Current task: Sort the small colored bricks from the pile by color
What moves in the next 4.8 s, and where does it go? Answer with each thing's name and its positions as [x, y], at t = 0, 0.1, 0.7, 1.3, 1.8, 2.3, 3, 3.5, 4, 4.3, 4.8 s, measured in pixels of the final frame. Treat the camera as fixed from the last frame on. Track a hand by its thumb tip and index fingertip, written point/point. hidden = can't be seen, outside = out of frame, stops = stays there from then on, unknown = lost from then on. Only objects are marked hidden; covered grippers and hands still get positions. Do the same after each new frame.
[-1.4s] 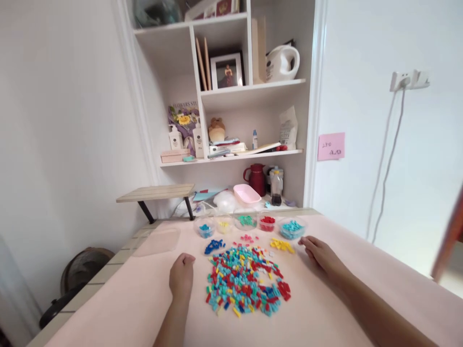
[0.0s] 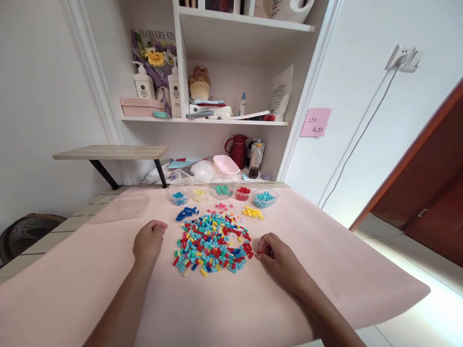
light blue brick: hidden hidden hidden [260, 194] [261, 185] hidden hidden hidden hidden hidden hidden
right hand: [262, 255]/[262, 256] [263, 255]/[263, 257] [264, 247]/[258, 250] [258, 191]/[262, 198] [264, 182]/[262, 188] [255, 235]/[252, 232] [253, 243]/[245, 235] [254, 242]/[247, 241] [260, 237]/[254, 236] [260, 240]/[256, 240] [258, 243]/[250, 243]

